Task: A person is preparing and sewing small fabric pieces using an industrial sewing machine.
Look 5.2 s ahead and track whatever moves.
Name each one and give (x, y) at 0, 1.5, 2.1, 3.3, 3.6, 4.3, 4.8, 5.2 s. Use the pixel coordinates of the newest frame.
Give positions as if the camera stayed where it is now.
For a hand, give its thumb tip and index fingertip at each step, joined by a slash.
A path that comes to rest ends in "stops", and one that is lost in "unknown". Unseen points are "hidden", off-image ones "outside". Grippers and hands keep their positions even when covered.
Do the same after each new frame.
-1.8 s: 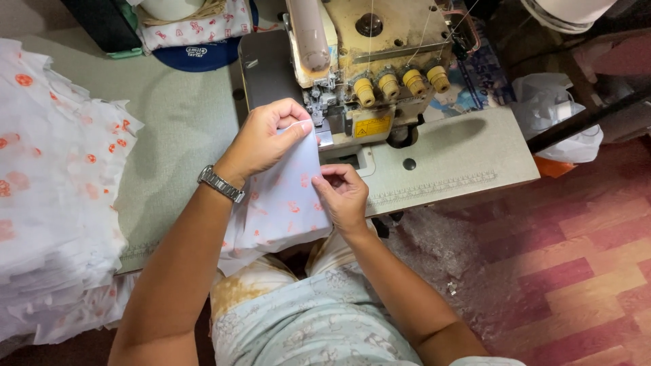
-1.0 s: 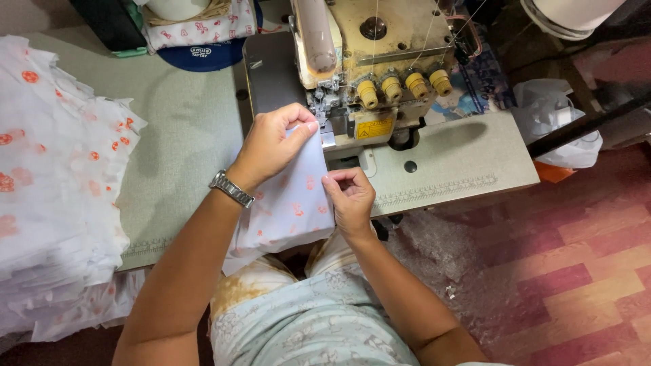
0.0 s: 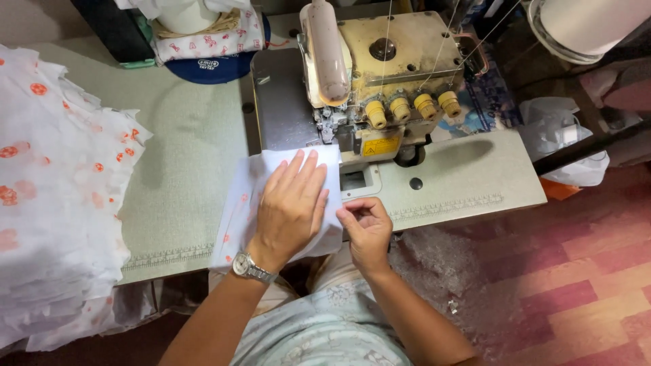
white fabric piece with orange prints: (280, 203) (307, 198) (286, 208) (289, 212) (288, 211) (288, 207) stops
left hand: (330, 187)/(327, 163) (312, 184)/(318, 159) (232, 212)/(223, 205) (305, 281)/(318, 276) (289, 262)/(295, 256) (269, 241)/(275, 243) (264, 244)/(275, 249) (249, 235)/(258, 234)
right hand: (337, 206)/(349, 202) (324, 207)/(337, 171) (323, 254)/(320, 247) (339, 268)/(328, 258) (321, 276)/(321, 257) (299, 265)/(301, 257) (298, 249)/(298, 251) (299, 273)/(296, 265)

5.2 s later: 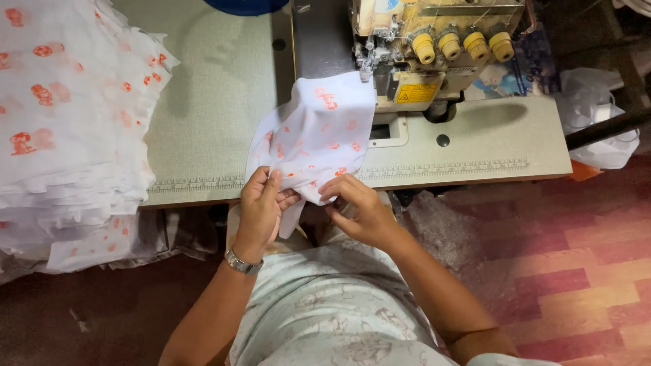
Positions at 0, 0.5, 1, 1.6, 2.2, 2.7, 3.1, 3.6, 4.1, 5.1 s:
white fabric piece with orange prints: (316, 142) (314, 141) (314, 141) (305, 133) (305, 133) (314, 149) (318, 159) (315, 162) (313, 160) (314, 168)
left hand: (274, 170)/(282, 171) (279, 174)/(289, 176) (275, 173)/(286, 175) (295, 175)/(298, 172) (296, 179)/(299, 172) (324, 226)/(326, 227) (361, 263)/(353, 266) (362, 265)/(352, 266) (358, 255)/(352, 261) (349, 227)/(339, 229)
right hand: (323, 208)/(322, 198) (310, 194)/(317, 191) (312, 197)/(317, 198) (298, 180)/(301, 182) (300, 174)/(304, 176) (353, 158)/(368, 144) (366, 157)/(379, 146) (363, 170)/(371, 163) (380, 187)/(381, 182) (392, 229)/(394, 238)

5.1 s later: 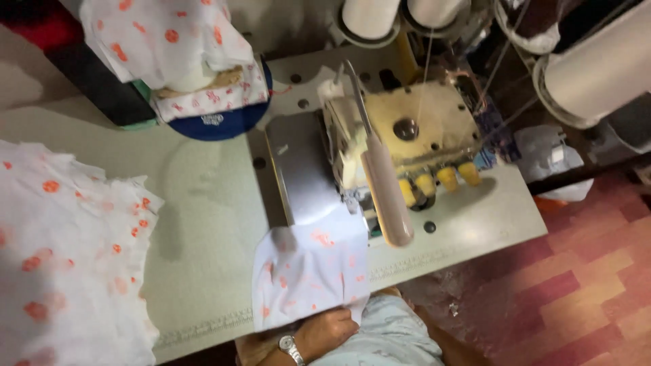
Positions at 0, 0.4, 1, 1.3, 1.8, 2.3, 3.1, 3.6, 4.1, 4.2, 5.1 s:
white fabric piece with orange prints: (313, 266) (308, 263) (319, 291) (325, 325) (312, 296) (334, 301) (330, 290) (327, 283) (323, 283) (323, 282) (331, 303)
left hand: (358, 327)/(348, 330) (352, 320)/(348, 323) outside outside outside outside outside outside outside outside outside
right hand: (396, 300)/(400, 306) (393, 295)/(398, 283) (408, 331)/(407, 332) (282, 266)/(276, 242) (267, 216)/(264, 210) (376, 268)/(384, 249) (366, 268)/(374, 261) (370, 301)/(375, 299) (376, 308)/(379, 307) (376, 308)/(380, 307) (387, 309)/(377, 316)

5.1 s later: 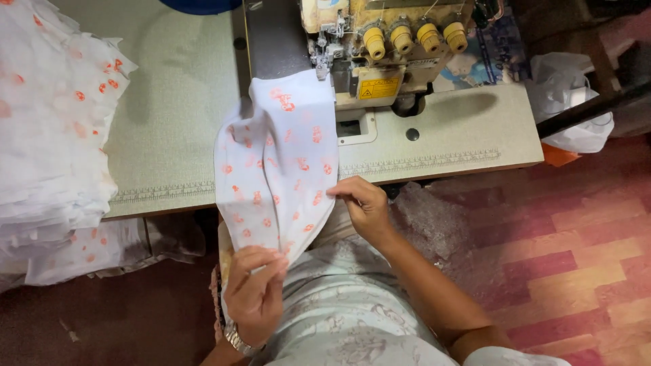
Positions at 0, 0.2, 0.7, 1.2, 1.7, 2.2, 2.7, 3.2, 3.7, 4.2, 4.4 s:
white fabric piece with orange prints: (279, 166) (280, 160) (297, 145) (296, 142) (298, 137) (299, 135) (300, 136) (300, 131) (295, 121) (296, 105) (296, 97)
left hand: (282, 269)/(284, 261) (275, 231)/(277, 224) (292, 107)/(292, 110) (294, 101)/(293, 102) (289, 97)/(290, 96) (289, 96)/(290, 95) (290, 97)/(291, 94) (290, 93)/(291, 91) (288, 80)/(278, 76) (285, 71)/(279, 71) (286, 76)/(282, 60)
right hand: (344, 192)/(331, 194) (330, 196)/(329, 192) (327, 200)/(331, 197) (325, 198)/(328, 197) (332, 199)/(331, 195) (333, 200)/(333, 197) (334, 200)/(334, 198) (334, 198)/(334, 196) (329, 182)/(330, 179) (326, 163)/(328, 160) (324, 155)/(328, 153)

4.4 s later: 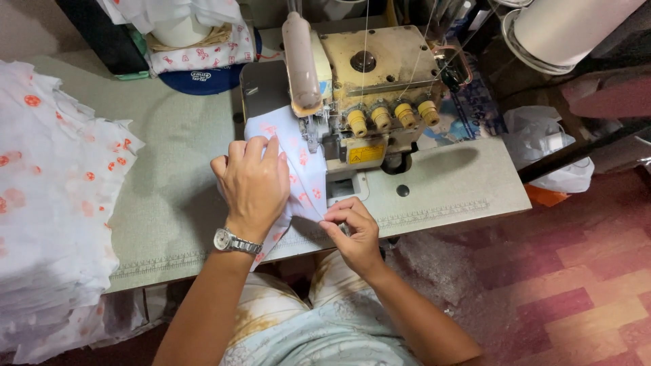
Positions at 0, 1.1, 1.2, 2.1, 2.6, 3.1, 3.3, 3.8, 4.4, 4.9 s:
white fabric piece with orange prints: (292, 171) (283, 151) (282, 149) (275, 136) (269, 132) (266, 133) (264, 136) (250, 178) (314, 213) (315, 210)
left hand: (281, 155)/(278, 140) (277, 144)/(268, 122) (277, 141)/(267, 120) (266, 123)/(249, 105) (256, 114)/(243, 104) (247, 109)/(243, 109) (238, 113)/(233, 113) (210, 143)/(219, 150) (294, 232)/(291, 228) (290, 233)/(278, 232)
right hand: (321, 222)/(324, 219) (320, 185)/(322, 182) (319, 182)/(321, 178) (322, 170)/(318, 155) (314, 221)/(313, 212) (309, 225)/(310, 224) (310, 225)/(310, 224) (314, 214)/(315, 194) (329, 182)/(326, 176) (336, 165)/(334, 158)

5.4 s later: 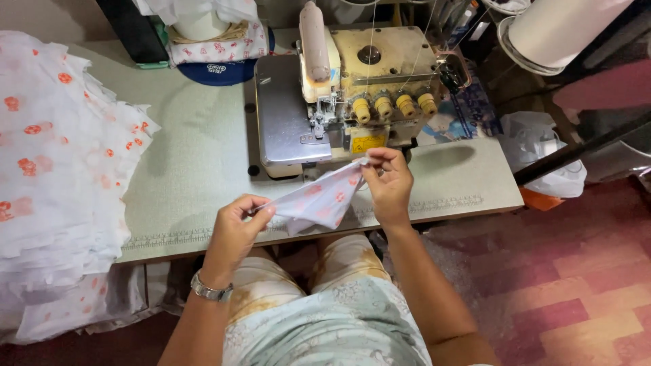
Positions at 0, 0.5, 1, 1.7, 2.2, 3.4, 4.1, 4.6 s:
white fabric piece with orange prints: (319, 200) (300, 231) (287, 268) (280, 199) (296, 205) (292, 206) (290, 203) (295, 201)
left hand: (273, 209)/(273, 206) (274, 215)/(278, 212) (234, 233)/(240, 215) (205, 144)/(197, 121) (315, 157)/(328, 144) (307, 143)/(313, 136) (313, 147)/(311, 140) (312, 139)/(310, 133)
right hand: (363, 165)/(370, 152) (298, 253)/(307, 198) (317, 243)/(321, 240) (318, 149)/(322, 149) (323, 153)/(325, 149) (316, 155)/(323, 153) (319, 178)/(327, 171) (325, 182)/(329, 182)

